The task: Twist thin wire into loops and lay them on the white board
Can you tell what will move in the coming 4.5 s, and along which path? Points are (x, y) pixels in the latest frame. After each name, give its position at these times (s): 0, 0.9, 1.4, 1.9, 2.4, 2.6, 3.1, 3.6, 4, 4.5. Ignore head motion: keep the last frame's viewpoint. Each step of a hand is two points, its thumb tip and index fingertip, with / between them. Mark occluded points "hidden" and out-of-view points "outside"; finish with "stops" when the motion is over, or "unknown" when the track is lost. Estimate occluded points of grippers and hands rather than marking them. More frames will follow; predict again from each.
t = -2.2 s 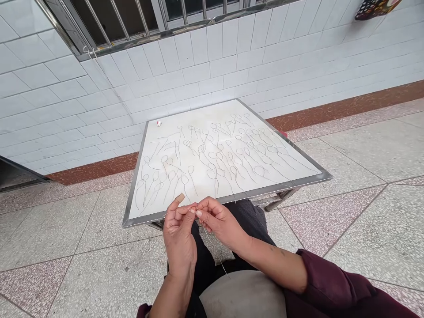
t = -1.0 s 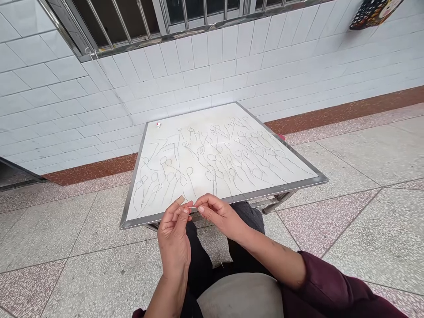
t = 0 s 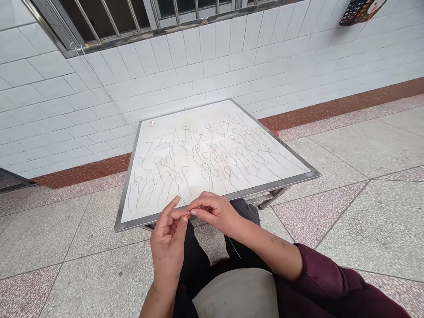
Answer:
thin metal wire: (209, 218) (214, 221) (214, 222) (214, 220) (214, 219) (215, 221) (214, 223) (214, 222) (199, 208) (198, 205)
left hand: (188, 216)/(179, 199) (192, 216)/(183, 198) (189, 217)/(182, 199) (189, 217)/(184, 198) (189, 214)/(184, 196) (189, 214)/(185, 197) (187, 217)/(187, 199) (190, 213)/(187, 196) (180, 208)/(177, 194) (179, 206)/(176, 194)
right hand: (193, 212)/(188, 214) (195, 213)/(190, 217) (196, 211)/(191, 217) (197, 212)/(190, 217) (195, 210)/(191, 215) (195, 212)/(190, 217) (195, 215)/(190, 220) (195, 213)/(191, 218) (197, 206)/(193, 210) (197, 209)/(193, 196)

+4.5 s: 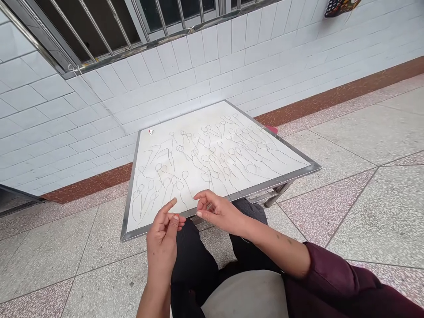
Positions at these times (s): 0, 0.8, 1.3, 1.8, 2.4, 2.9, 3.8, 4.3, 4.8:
left hand: (178, 212)/(175, 200) (187, 211)/(189, 199) (190, 208)/(190, 193) (191, 204)/(187, 190) (190, 204)/(191, 192) (192, 201)/(187, 189) (194, 215)/(189, 204) (196, 208)/(186, 196) (195, 205)/(182, 192)
right hand: (198, 213)/(193, 201) (200, 211)/(196, 208) (200, 211)/(200, 211) (201, 209)/(197, 212) (201, 213)/(196, 217) (200, 214)/(199, 215) (204, 209)/(204, 216) (198, 216)/(201, 222) (198, 212)/(199, 218)

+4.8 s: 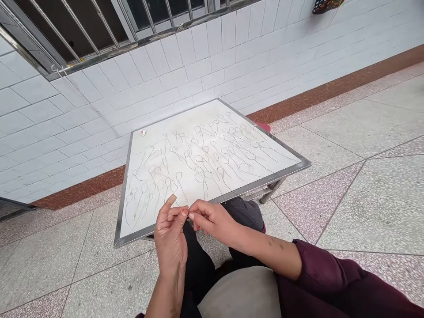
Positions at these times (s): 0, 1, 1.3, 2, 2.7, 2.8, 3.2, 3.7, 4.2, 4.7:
thin metal wire: (187, 213) (185, 212) (186, 213) (185, 215) (187, 217) (187, 217) (188, 217) (188, 219) (183, 222) (181, 222)
left hand: (185, 209)/(173, 197) (184, 206)/(170, 196) (183, 208)/(171, 196) (185, 212)/(173, 198) (186, 214)/(176, 200) (187, 215)/(177, 201) (188, 214)/(177, 201) (187, 214)/(176, 200) (179, 214)/(165, 203) (178, 214)/(163, 203)
right hand: (189, 216)/(191, 222) (190, 217)/(193, 224) (190, 219)/(187, 223) (187, 223)/(188, 221) (186, 217)/(189, 221) (186, 218)/(190, 222) (187, 217)/(192, 222) (190, 220)/(189, 222) (187, 231)/(190, 229) (186, 234)/(188, 233)

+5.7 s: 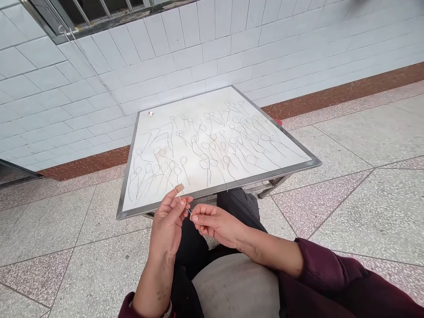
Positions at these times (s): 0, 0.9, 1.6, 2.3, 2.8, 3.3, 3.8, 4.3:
left hand: (185, 198)/(182, 186) (186, 201)/(182, 196) (186, 202)/(184, 197) (186, 202)/(184, 197) (187, 200)/(186, 195) (188, 199)/(185, 195) stops
right hand: (191, 218)/(195, 220) (197, 213)/(196, 216) (197, 212)/(196, 213) (197, 212)/(198, 212) (201, 214)/(199, 211) (203, 214)/(198, 209) (201, 214)/(200, 210) (198, 209)/(198, 209)

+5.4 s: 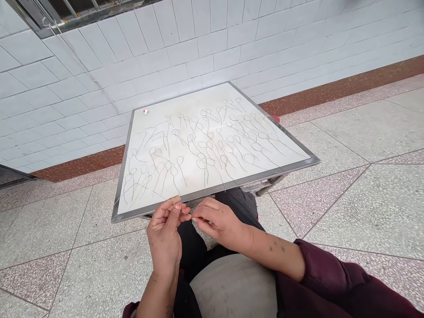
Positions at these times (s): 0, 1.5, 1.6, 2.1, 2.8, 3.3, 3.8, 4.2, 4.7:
left hand: (180, 203)/(178, 201) (177, 206)/(175, 200) (177, 206)/(175, 201) (175, 204)/(174, 199) (174, 204)/(173, 201) (174, 206)/(174, 203) (171, 204)/(171, 201) (174, 203)/(174, 199) (183, 206)/(180, 201)
right hand: (197, 218)/(195, 227) (190, 222)/(191, 221) (190, 222)/(192, 219) (189, 221)/(193, 220) (190, 221)/(191, 221) (192, 218)/(191, 220) (185, 223)/(191, 225) (187, 221)/(191, 225) (189, 220)/(194, 220)

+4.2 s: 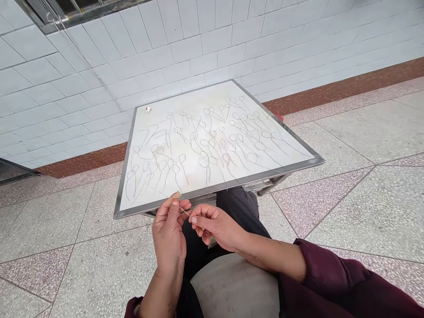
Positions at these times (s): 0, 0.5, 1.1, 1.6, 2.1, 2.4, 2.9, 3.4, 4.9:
thin metal wire: (180, 207) (184, 208) (186, 209) (186, 209) (186, 207) (186, 207) (188, 206) (196, 207) (204, 183)
left hand: (176, 201)/(176, 196) (185, 204)/(182, 198) (188, 206)/(183, 202) (187, 205)/(182, 205) (188, 203)/(183, 206) (186, 204)/(181, 198) (189, 204)/(185, 205) (195, 202)/(189, 195) (199, 178)/(205, 180)
right hand: (190, 219)/(193, 223) (191, 217)/(196, 218) (193, 216)/(198, 217) (192, 217)/(197, 218) (195, 214)/(194, 214) (193, 213)/(197, 215) (196, 216)/(195, 216) (202, 212)/(204, 212) (207, 189)/(211, 193)

